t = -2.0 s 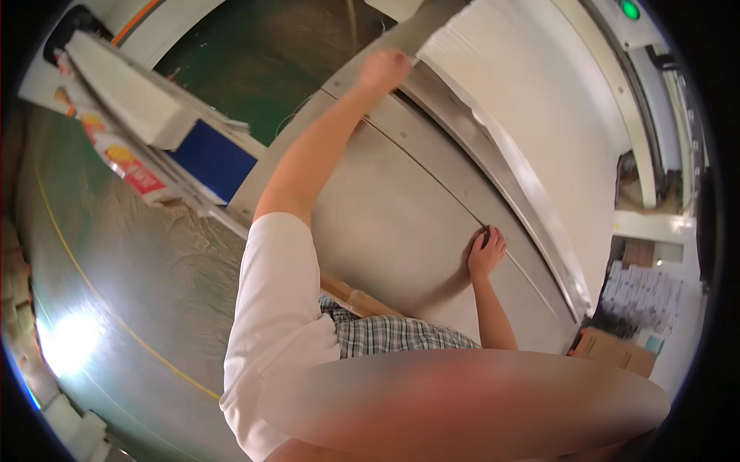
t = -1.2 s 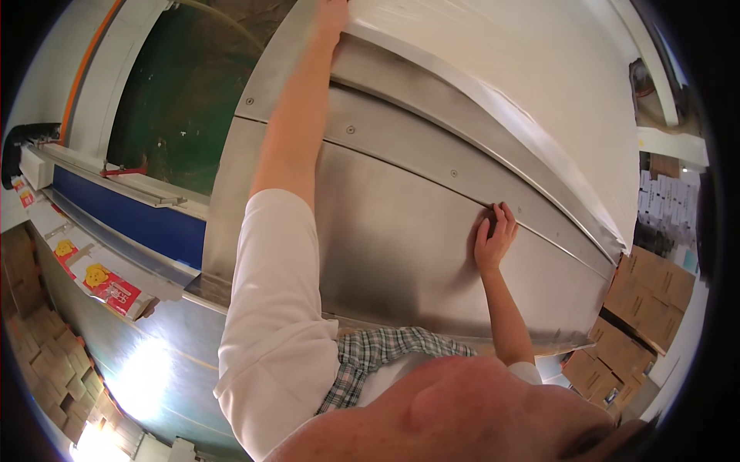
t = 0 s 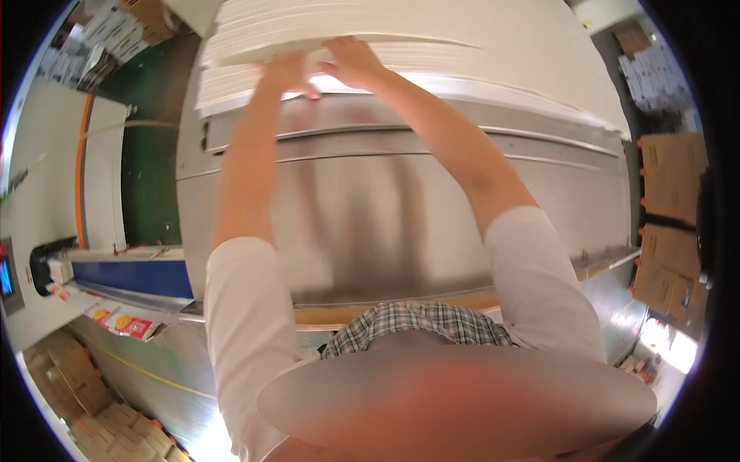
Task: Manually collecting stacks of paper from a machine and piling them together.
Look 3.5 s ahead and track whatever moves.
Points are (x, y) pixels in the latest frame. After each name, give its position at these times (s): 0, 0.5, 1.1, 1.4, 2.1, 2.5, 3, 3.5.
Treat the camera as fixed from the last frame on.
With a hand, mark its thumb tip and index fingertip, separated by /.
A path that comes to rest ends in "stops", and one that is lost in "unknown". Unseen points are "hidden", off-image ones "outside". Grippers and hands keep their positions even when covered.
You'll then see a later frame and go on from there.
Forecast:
long stack of white folded paper: (405, 69) (469, 74) (493, 82) (508, 75) (507, 254) (500, 261) (480, 222) (452, 224)
left hand: (308, 97)/(302, 54) (258, 118)/(251, 74) (220, 123)/(219, 89) (196, 98)/(189, 68) (225, 287)/(218, 261) (232, 306)/(224, 271) (243, 228)/(247, 212) (397, 261)/(398, 246)
right hand: (323, 64)/(331, 45) (546, 101)/(542, 78) (595, 120)/(595, 104) (613, 121)/(617, 104) (607, 223)/(611, 208) (608, 237)/(607, 219) (609, 201)/(597, 190) (487, 219)/(470, 210)

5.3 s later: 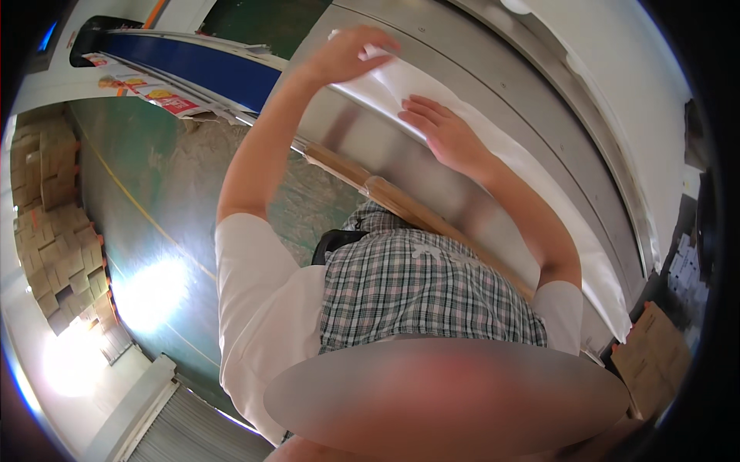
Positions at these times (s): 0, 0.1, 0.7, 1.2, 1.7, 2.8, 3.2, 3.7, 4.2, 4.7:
long stack of white folded paper: (491, 144) (496, 147) (527, 181) (512, 188) (559, 222) (608, 276) (607, 275) (620, 290) (550, 279) (438, 208)
left hand: (376, 38)/(380, 25) (390, 84)/(384, 82) (417, 64)/(403, 65) (276, 51)/(263, 50) (421, 95)/(399, 81) (482, 189)/(486, 187) (488, 176)/(487, 156) (479, 161)/(472, 129) (443, 186)/(441, 166) (445, 180)/(439, 166)
right hand: (428, 129)/(407, 113) (428, 132)/(406, 117) (473, 166)/(462, 146) (573, 245)/(576, 233) (599, 272)/(602, 270) (626, 296)/(629, 294) (628, 289)/(630, 288) (621, 271)/(621, 265) (588, 290)/(588, 266) (532, 240)/(527, 220)

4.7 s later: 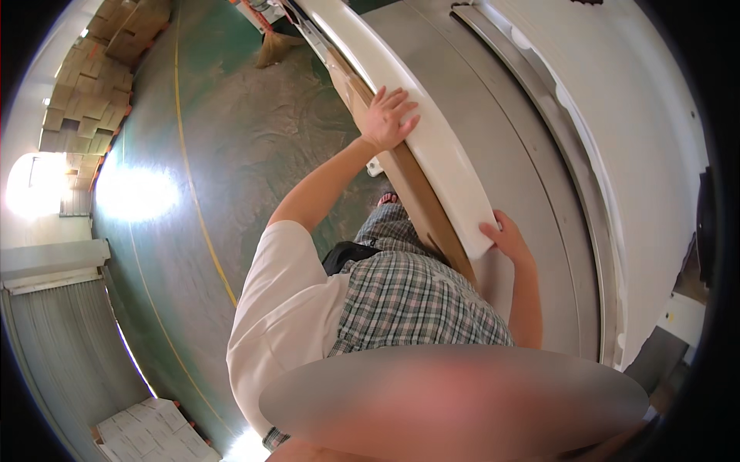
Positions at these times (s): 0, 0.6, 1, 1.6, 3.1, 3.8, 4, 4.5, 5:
long stack of white folded paper: (387, 75) outside outside outside outside outside outside hidden hidden
left hand: (414, 118)/(414, 105) (388, 122)/(394, 104) (376, 120)/(390, 103) (373, 71)/(375, 63) (377, 80)/(371, 78) stops
right hand: (481, 226)/(485, 216) (423, 128)/(433, 128) (424, 130)/(433, 125) (394, 86)/(404, 88) (533, 196)/(544, 202) (537, 200)/(546, 204) (535, 196)/(545, 200) stops

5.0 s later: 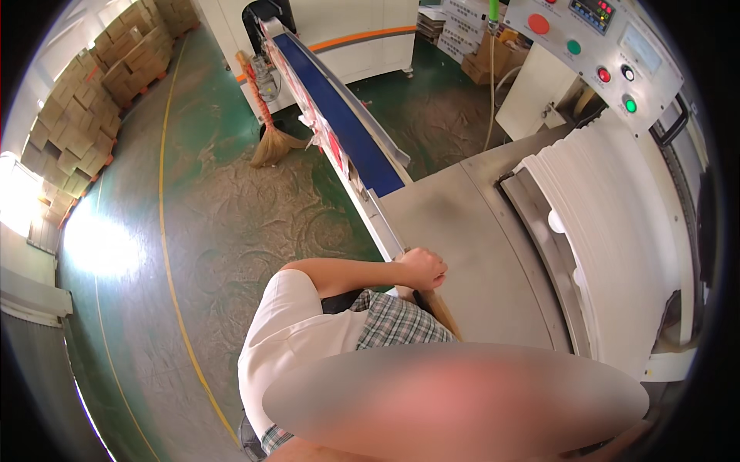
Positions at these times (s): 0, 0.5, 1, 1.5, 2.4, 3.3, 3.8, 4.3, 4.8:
left hand: (442, 278)/(435, 273) (443, 277)/(443, 270) (554, 228)/(624, 296) (588, 310)/(614, 387) (569, 259)/(637, 321) (461, 178)/(467, 187) (460, 170)/(470, 180) stops

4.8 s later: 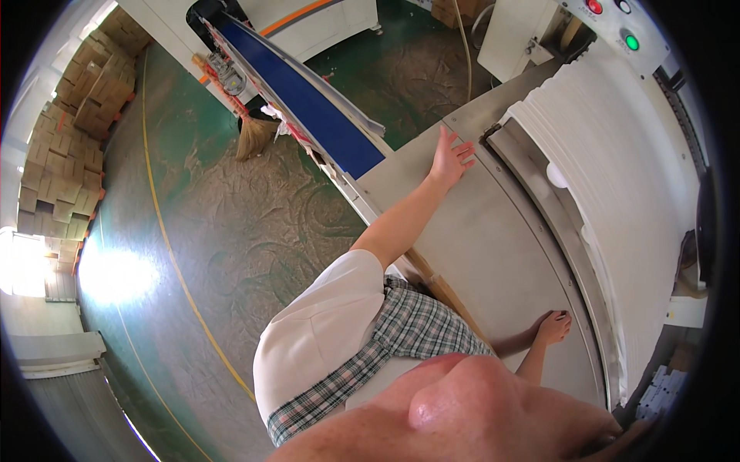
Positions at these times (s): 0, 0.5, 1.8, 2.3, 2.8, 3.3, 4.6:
left hand: (442, 128)/(456, 135) (442, 128)/(457, 135) (447, 129)/(465, 137) (444, 128)/(464, 139) (491, 142)/(523, 168) (505, 338)/(549, 460) (482, 190)/(482, 192)

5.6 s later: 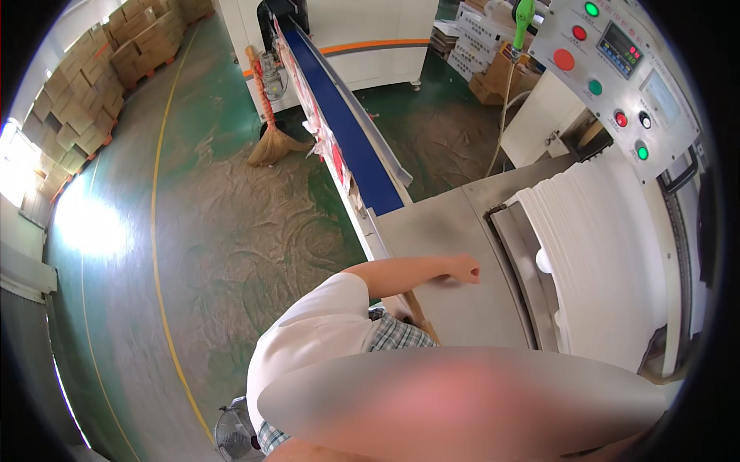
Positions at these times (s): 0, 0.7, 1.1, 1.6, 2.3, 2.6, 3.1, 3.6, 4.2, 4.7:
left hand: (475, 283)/(473, 276) (476, 283)/(473, 277) (476, 282)/(473, 276) (499, 243)/(496, 246) (134, 352)/(118, 362) (168, 341)/(140, 334) (416, 215)/(449, 154) (516, 184)/(514, 185) (516, 186)/(516, 189) (535, 239)/(527, 223)

